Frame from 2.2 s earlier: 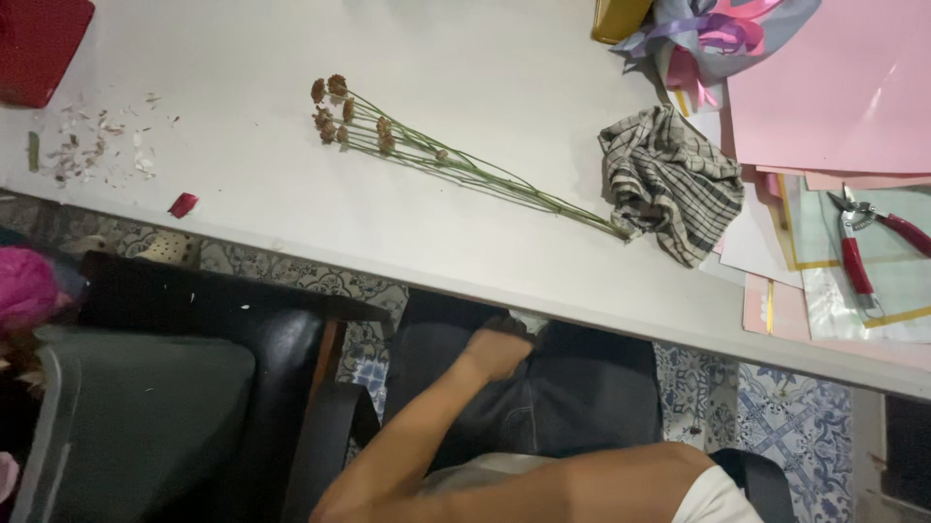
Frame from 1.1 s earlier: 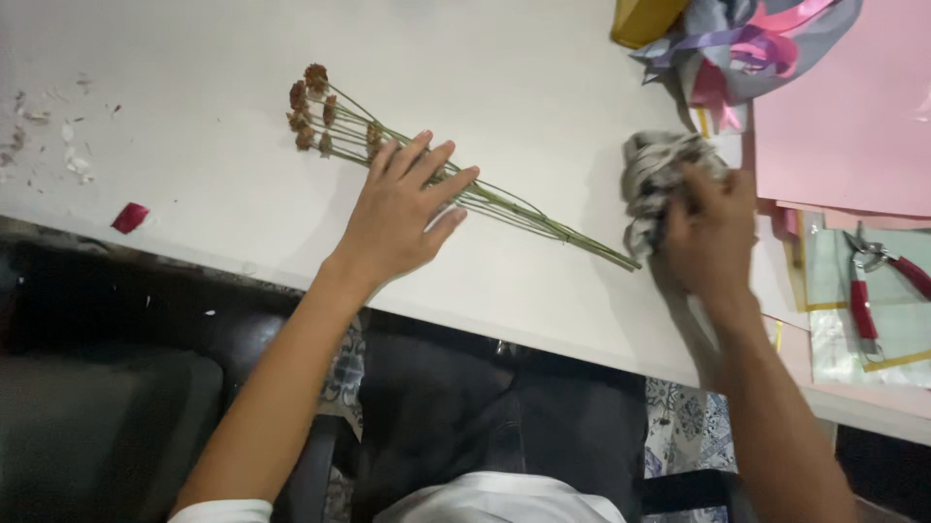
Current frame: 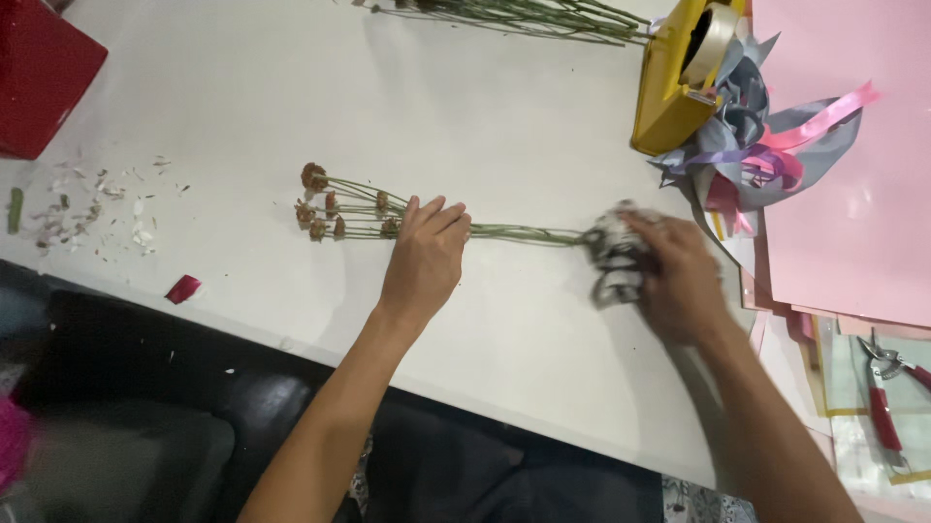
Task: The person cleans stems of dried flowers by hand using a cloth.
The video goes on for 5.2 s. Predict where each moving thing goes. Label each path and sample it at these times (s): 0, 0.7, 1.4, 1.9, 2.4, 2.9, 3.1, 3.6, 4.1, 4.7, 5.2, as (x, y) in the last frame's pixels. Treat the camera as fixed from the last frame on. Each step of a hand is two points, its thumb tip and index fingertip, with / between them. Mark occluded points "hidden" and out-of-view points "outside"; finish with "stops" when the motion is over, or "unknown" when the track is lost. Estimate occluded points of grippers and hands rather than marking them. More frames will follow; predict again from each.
black-and-white checked cloth: (628, 256) (599, 253) (509, 236) (673, 238) (565, 273) (642, 251) (581, 287) (716, 307) (724, 310) stops
dried flower sprig with rust-brown heads: (454, 227) (459, 225) (473, 222) (457, 226) (449, 245) (436, 242) (426, 241) (416, 246) (418, 250) (432, 172) (329, 149)
left hand: (468, 233)/(471, 220) (463, 229)/(470, 222) (449, 242)/(458, 224) (476, 240)/(469, 194) (478, 243)/(483, 254) (498, 260)/(497, 249) (491, 257)/(489, 253) (483, 253)/(484, 256) (487, 258)/(490, 258) (488, 261)/(450, 213) (308, 234)/(309, 208)
right hand: (633, 259)/(618, 222) (593, 253)/(577, 216) (497, 239)/(485, 202) (683, 235)/(685, 207) (561, 274)/(547, 231) (647, 261)/(653, 221) (567, 295)/(546, 261) (674, 291)/(667, 246) (565, 280)/(560, 267) (478, 297)/(478, 278) (427, 322)/(426, 295)

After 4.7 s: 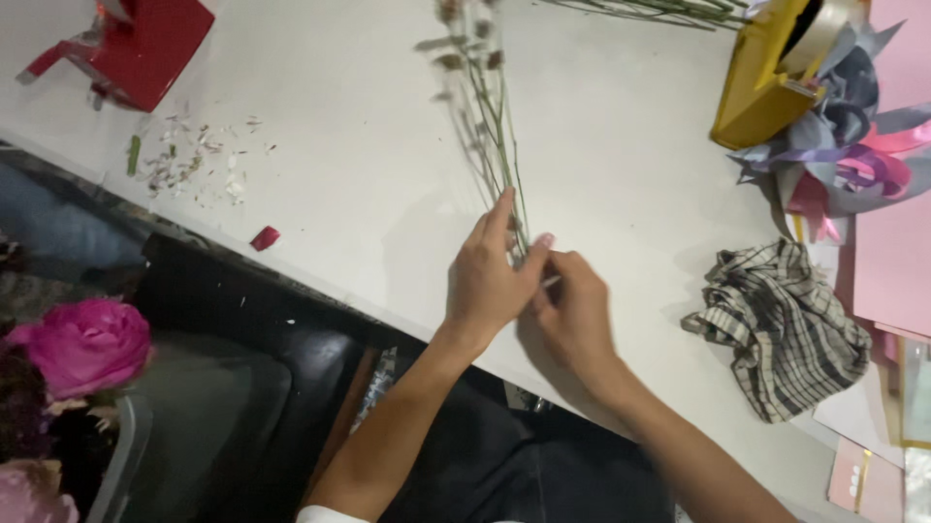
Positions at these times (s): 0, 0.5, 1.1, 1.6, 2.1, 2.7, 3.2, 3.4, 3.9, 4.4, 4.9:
black-and-white checked cloth: (780, 327) (780, 327) (780, 327) (780, 327) (780, 327) (780, 327) (780, 327) (775, 319) (760, 320) (681, 319) (629, 314)
dried flower sprig with rust-brown heads: (498, 153) (400, 124) (395, 131) stops
dried flower sprig with dark maroon heads: hidden hidden hidden hidden outside (628, 8) (490, 270) (504, 272) stops
left hand: (546, 243)/(513, 194) (374, 203)/(377, 178) (470, 211)/(466, 187) (462, 207)/(465, 188) (460, 206)/(462, 188) (466, 205)/(461, 185) (575, 304)/(589, 282) (563, 295)/(571, 289) (555, 288)/(565, 288) (553, 285)/(554, 289) (554, 285)/(561, 280)
right hand: (530, 280)/(533, 261) (480, 298)/(480, 272) (514, 214)/(505, 205) (709, 21)/outside outside (715, 107)/(709, 81) (649, 336)/(624, 290) (714, 297)/(723, 271) (805, 309)/(798, 290) (642, 324)/(621, 286) (619, 311)/(611, 270)

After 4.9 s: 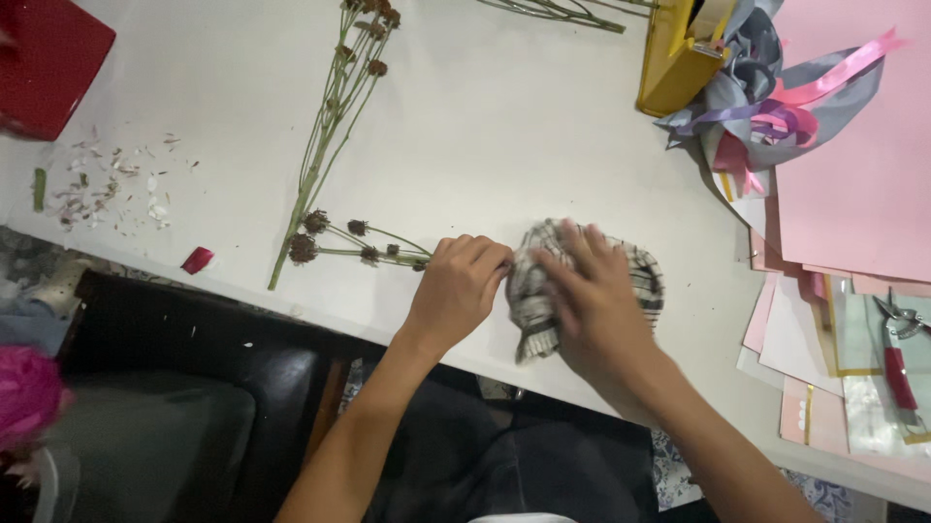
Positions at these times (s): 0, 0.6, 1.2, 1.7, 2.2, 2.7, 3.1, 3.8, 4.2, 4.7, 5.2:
black-and-white checked cloth: (579, 285) (695, 256) (671, 277) (552, 276) (688, 285) (585, 298) (692, 282) (636, 283) (614, 261) (675, 256) (648, 277)
left hand: (504, 266)/(511, 260) (496, 267)/(501, 272) (489, 259)/(502, 264) (499, 272)/(508, 269) (484, 266)/(506, 264) (488, 273)/(505, 271) (481, 264)/(501, 253) (477, 267)/(495, 261) (476, 263)/(494, 257) stops
right hand: (569, 283)/(555, 244) (709, 257)/(709, 222) (680, 286)/(667, 248) (590, 268)/(574, 230) (665, 311)/(656, 260) (560, 309)/(534, 271) (694, 300)/(672, 251) (626, 309)/(595, 269) (626, 295)/(604, 241) (677, 283)/(647, 234) (648, 294)/(617, 260)

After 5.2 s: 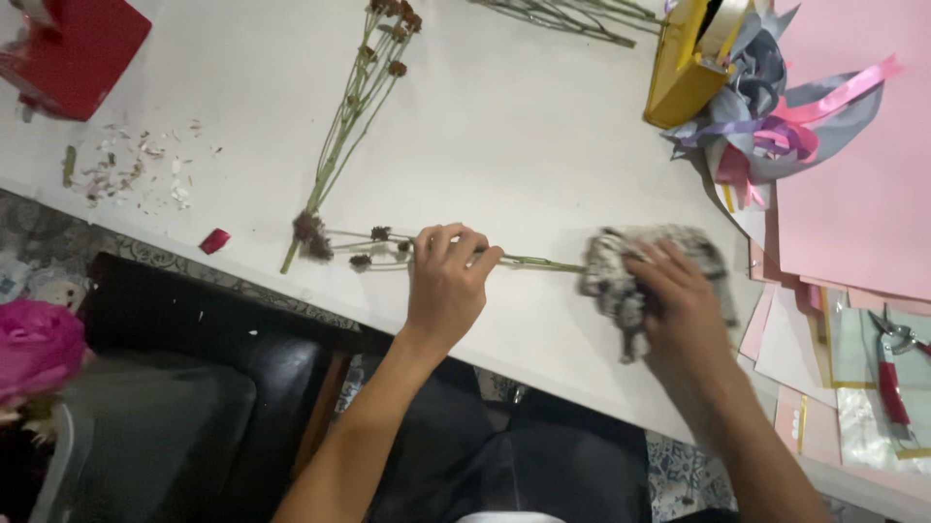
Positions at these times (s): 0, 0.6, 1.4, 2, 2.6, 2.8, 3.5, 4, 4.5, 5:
black-and-white checked cloth: (650, 283) (578, 300) (576, 287) (607, 271) (700, 267) (588, 287) (572, 300) (695, 278) (702, 272) (702, 272)
dried flower sprig with dark maroon heads: (457, 253) (482, 264) (481, 274) (474, 267) (468, 272) (467, 279) (459, 273) (455, 258) (501, 136) (370, 140)
left hand: (479, 259)/(498, 260) (492, 276)/(498, 282) (492, 279)/(497, 283) (494, 275)/(509, 278) (488, 276)/(497, 281) (495, 284)/(502, 287) (501, 273)/(509, 273) (483, 267)/(503, 273) (489, 256)/(504, 257) (361, 201)/(363, 185)
right hand: (649, 301)/(620, 266) (563, 323)/(534, 283) (563, 330)/(532, 273) (620, 300)/(601, 251) (700, 297)/(680, 246) (607, 313)/(581, 266) (564, 325)/(550, 277) (690, 295)/(673, 247) (500, 304)/(498, 291) (442, 278)/(442, 263)

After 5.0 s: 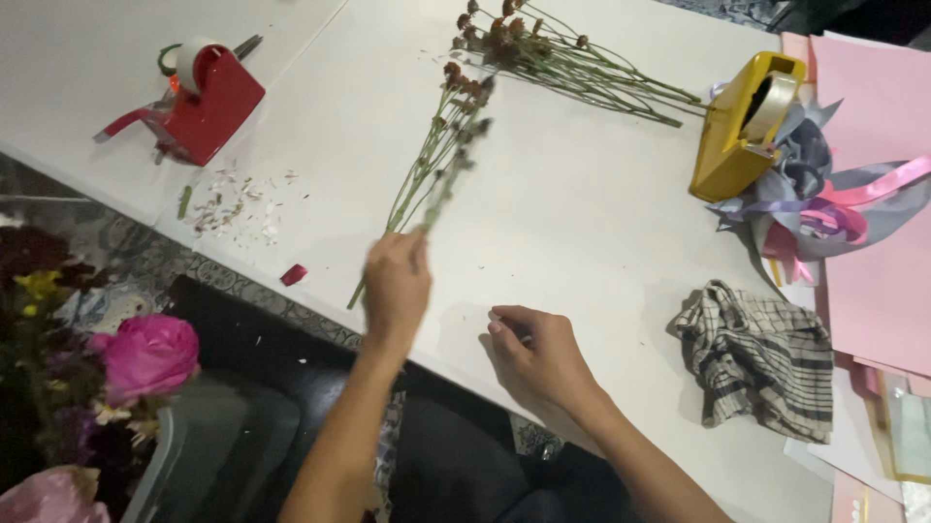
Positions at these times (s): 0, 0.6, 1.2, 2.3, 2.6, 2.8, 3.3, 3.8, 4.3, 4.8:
black-and-white checked cloth: (756, 359) (756, 359) (756, 359) (756, 359) (756, 359) (756, 359) (756, 359) (756, 359) (763, 360) (604, 347)
dried flower sprig with dark maroon heads: (441, 196) (413, 199) stops
dried flower sprig with many tan-brown heads: hidden hidden (557, 90) (581, 1) (547, 8) outside (580, 67) (515, 301) (519, 314) (528, 313)
left hand: (428, 249)/(431, 235) (457, 257)/(447, 227) (460, 248)/(425, 212) (460, 247)/(422, 209) (460, 248)/(423, 209) (460, 247)/(423, 208) (462, 251)/(419, 207) (495, 301)/(469, 262) (540, 325)/(542, 299) (545, 318)/(548, 302)
right hand: (496, 326)/(496, 312) (557, 258)/(550, 250) (641, 132)/(639, 114) (611, 65)/(591, 67) (598, 76)/(582, 81) (626, 63)/(609, 62) (682, 166)/(675, 152) (648, 369)/(630, 345) (719, 349)/(729, 314) (581, 352)/(590, 300)

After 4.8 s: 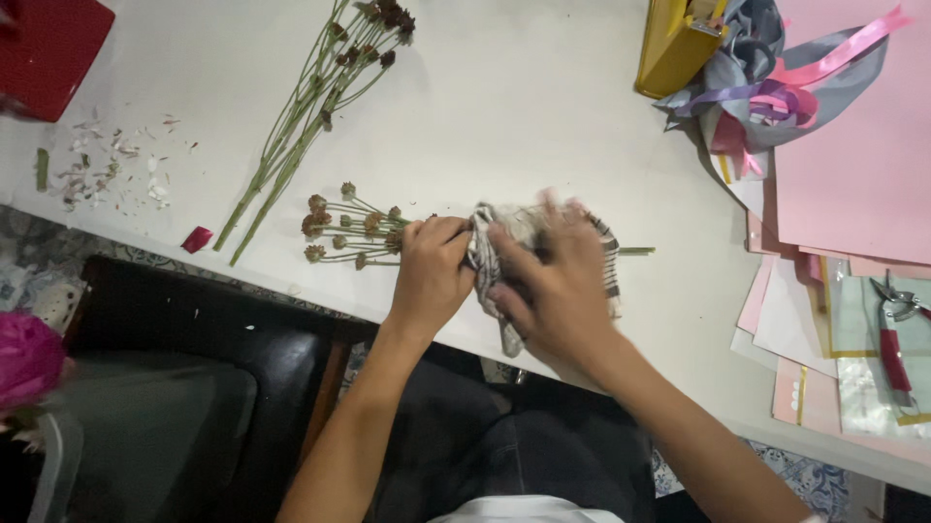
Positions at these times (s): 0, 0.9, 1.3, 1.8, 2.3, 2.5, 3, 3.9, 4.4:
black-and-white checked cloth: (538, 270) (620, 229) (582, 243) (605, 222) (623, 223) (696, 190) (628, 225) (615, 230) (549, 246)
dried flower sprig with many tan-brown heads: (465, 244) (462, 242) (462, 244) (467, 246) (471, 246) (471, 243) (469, 249) (459, 257) (464, 265)
left hand: (484, 247)/(485, 229) (492, 247)/(488, 239) (483, 251)/(485, 240) (487, 253)/(491, 233) (486, 251)/(489, 233) (483, 250)/(491, 226) (481, 256)/(483, 243) (481, 260)/(491, 243) (481, 263)/(478, 273)
right hand: (521, 278)/(522, 222) (648, 243)/(643, 206) (575, 257)/(556, 230) (637, 237)/(628, 199) (629, 235)/(617, 231) (698, 207)/(687, 186) (631, 246)/(621, 214) (630, 260)/(610, 219) (508, 287)/(505, 226)

